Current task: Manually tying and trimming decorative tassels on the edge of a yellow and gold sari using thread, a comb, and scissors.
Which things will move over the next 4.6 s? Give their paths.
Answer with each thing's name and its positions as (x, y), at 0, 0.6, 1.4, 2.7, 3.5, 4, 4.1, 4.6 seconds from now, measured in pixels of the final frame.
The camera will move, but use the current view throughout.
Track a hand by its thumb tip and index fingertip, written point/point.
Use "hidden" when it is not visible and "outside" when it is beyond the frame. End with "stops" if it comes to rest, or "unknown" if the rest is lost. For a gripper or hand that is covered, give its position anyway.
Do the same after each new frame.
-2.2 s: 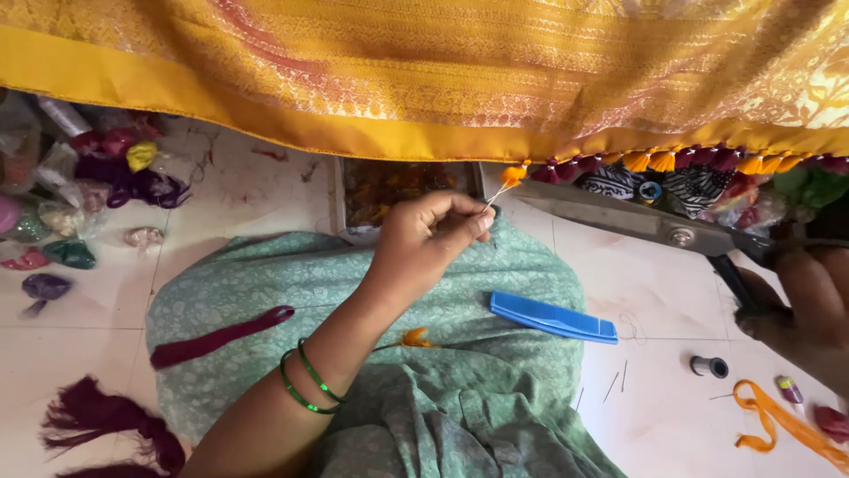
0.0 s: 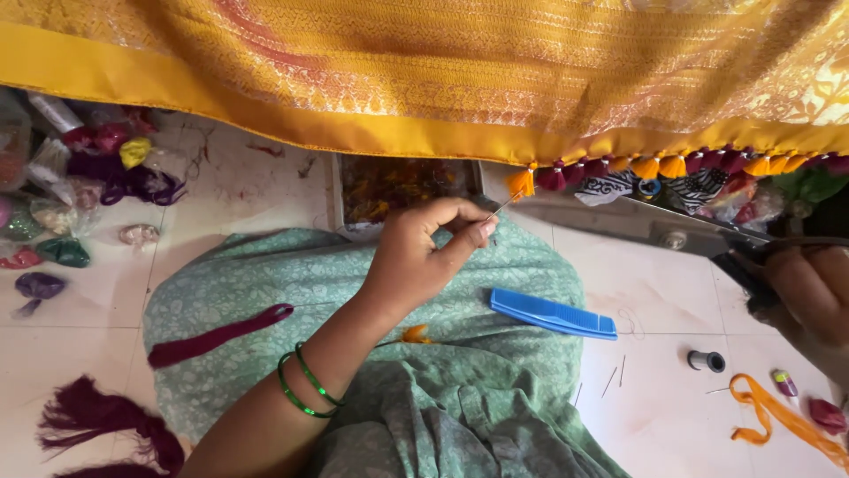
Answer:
black-handled metal scissors: (677, 239) (556, 297) (548, 345) (548, 345) (521, 313) (549, 341) (571, 329) (650, 259)
small orange tassel: (521, 185) (525, 185) (525, 185) hidden (518, 151) (514, 167) stops
thin sewing needle: (497, 211) (455, 210) (468, 301) (637, 349) (627, 372) stops
left hand: (488, 228)/(490, 223) (441, 240)/(447, 217) (462, 296)/(454, 297) (508, 170)/(513, 157) (547, 150)/(554, 135) (513, 147)/(518, 138) (514, 149)/(521, 137) (516, 152)/(524, 133)
right hand: (758, 309)/(759, 269) (611, 342)/(604, 316) (471, 316)/(467, 308) (630, 351)/(640, 352) (560, 376)/(556, 351) (580, 389)/(576, 370) (587, 387)/(588, 361) (668, 345)/(694, 318)

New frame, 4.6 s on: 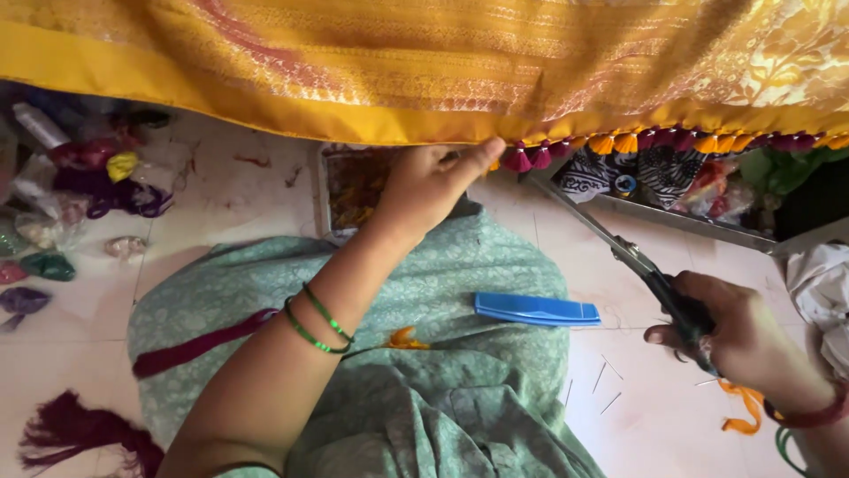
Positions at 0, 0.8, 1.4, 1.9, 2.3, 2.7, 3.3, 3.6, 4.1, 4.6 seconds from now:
black-handled metal scissors: (629, 254) (628, 211) (656, 225) (618, 209) (619, 205) (625, 209) (603, 190) (597, 193) (594, 219) (609, 242)
small orange tassel: (494, 163) (489, 146) (485, 145) (482, 145) (483, 149) (486, 155) stops
left hand: (497, 152)/(504, 134) (480, 163)/(492, 163) (497, 154)/(501, 143) (478, 160)/(490, 163) (479, 166)/(493, 167) (480, 170)/(494, 170) (484, 179)/(495, 186) (485, 177)/(494, 186) (459, 179)/(461, 151) (472, 153)/(473, 149)
right hand: (649, 336)/(672, 309) (658, 292)/(691, 246) (680, 312)/(721, 283) (657, 289)/(683, 247) (659, 283)/(682, 233) (668, 286)/(692, 235) (631, 275)/(658, 225) (629, 278)/(664, 230) (644, 286)/(664, 260) (652, 325)/(678, 289)

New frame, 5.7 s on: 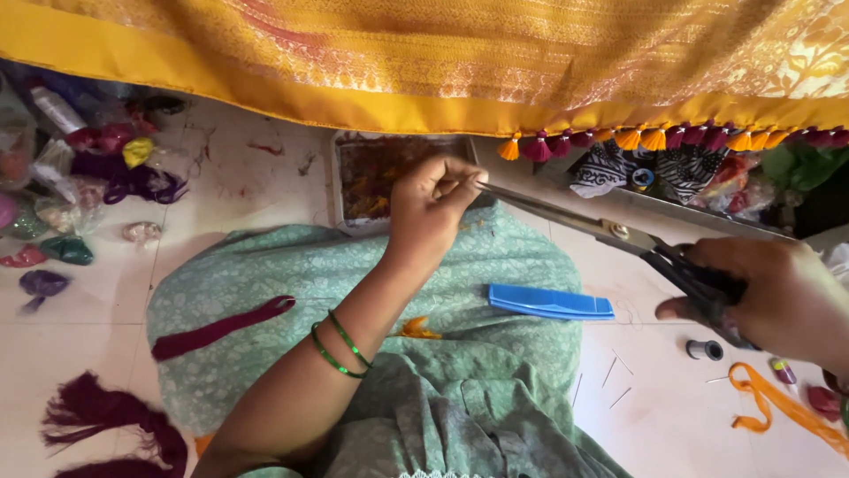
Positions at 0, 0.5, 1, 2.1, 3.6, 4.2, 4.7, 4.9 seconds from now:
black-handled metal scissors: (621, 234) (694, 267) hidden (631, 270) (510, 329) stops
small orange tassel: (509, 150) (509, 150) (509, 150) (509, 150) (522, 164) (514, 174) (510, 162) (510, 162)
left hand: (481, 179)/(479, 181) (525, 152)/(531, 128) (528, 155)/(539, 154) (517, 135)/(515, 145) (486, 118)/(519, 125) (521, 157)/(523, 138) (485, 219)/(481, 222) (503, 191)/(495, 160)
right hand: (660, 311)/(693, 274) (750, 356)/(768, 318) unknown

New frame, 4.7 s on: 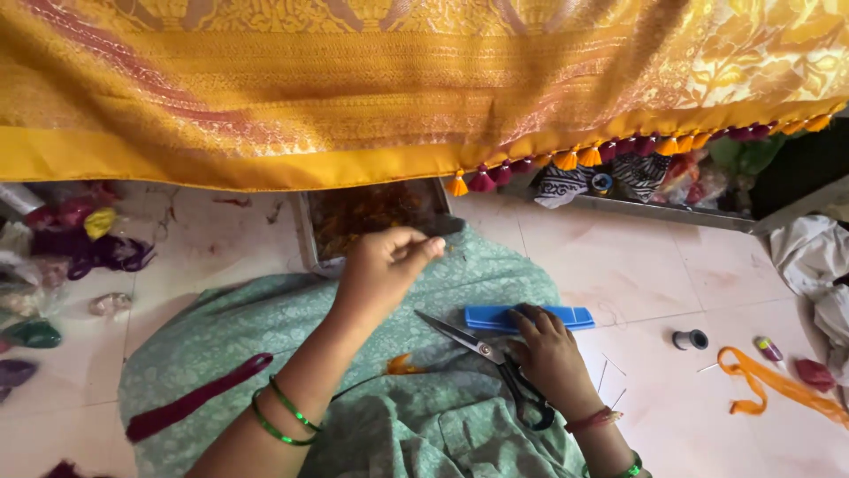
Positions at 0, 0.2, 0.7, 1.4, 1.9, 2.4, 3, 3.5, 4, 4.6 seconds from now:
black-handled metal scissors: (487, 352) (487, 352) (487, 352) (487, 352) (488, 343) (507, 359) (596, 312) (633, 236) (623, 222) (525, 349)
small orange tassel: (458, 186) (458, 186) (457, 184) (472, 186) (470, 188) (469, 181) (478, 187) (483, 191) (486, 190) (466, 192)
left hand: (441, 245)/(439, 248) (452, 216)/(442, 185) (473, 195)/(483, 182) (437, 132)/(466, 144) (471, 163)/(483, 155) (465, 169)/(471, 149) (468, 174)/(474, 159) (472, 185)/(480, 186) (474, 184)/(483, 187) (470, 181)/(475, 170)
right hand: (511, 344)/(513, 310) (510, 345)/(510, 311) (507, 343)/(505, 308) (505, 338)/(505, 304) (525, 378)/(520, 363) (548, 411)/(542, 376) (641, 368)/(641, 355) (705, 307)/(706, 269) (700, 292)/(700, 252) (579, 399)/(577, 367)

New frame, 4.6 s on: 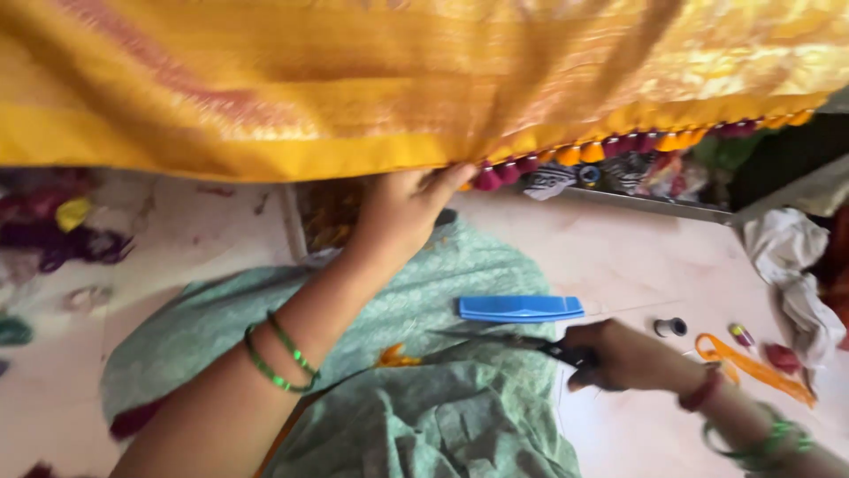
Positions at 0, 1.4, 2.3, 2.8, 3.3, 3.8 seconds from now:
black-handled metal scissors: (520, 341) (509, 393) stops
blue plastic comb: (520, 308) (528, 309) (557, 253) (536, 333) (516, 324) (489, 336)
thick orange thread bundle: (395, 356) (395, 356) (417, 361) (399, 361) (408, 354) (401, 361)
left hand: (474, 174)/(478, 163) (311, 310)/(331, 319) (409, 360)/(418, 356) (401, 345)/(396, 338) (374, 341)/(370, 335) (352, 348)/(352, 345)
right hand: (571, 391)/(570, 359) (530, 316)/(527, 291) (552, 251)/(561, 253) (530, 330)/(538, 316) (513, 323)/(521, 295) (668, 338)/(668, 340)

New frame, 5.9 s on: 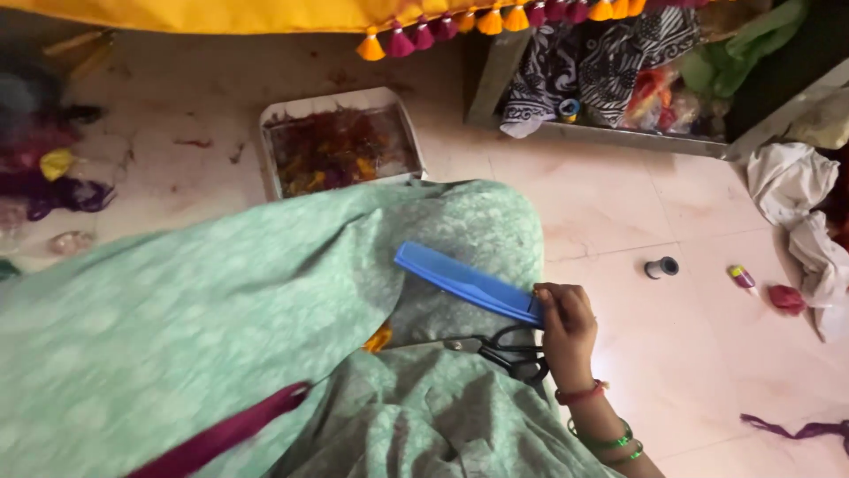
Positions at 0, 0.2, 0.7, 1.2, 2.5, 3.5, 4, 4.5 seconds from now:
blue plastic comb: (472, 284) (475, 287) (473, 298) (478, 296) (449, 332) (433, 355) (442, 349) (423, 363)
white tray of thread scraps: (340, 146) (340, 146) (340, 146) (340, 146) (301, 109) (300, 178) (300, 194) (299, 208)
left hand: (37, 233)/(43, 231) (34, 257)/(40, 255) (25, 280)/(31, 277) (79, 224)/(81, 223) (357, 121)/(343, 95) (400, 191)/(394, 175) (422, 173)/(409, 163) (422, 219)/(415, 214)
right hand: (542, 293)/(537, 290) (547, 300)/(542, 295) (537, 313)/(535, 306) (541, 308)/(541, 304) (534, 323)/(531, 308) (511, 335)/(508, 322) (513, 338)/(515, 326) (501, 344)/(500, 333)

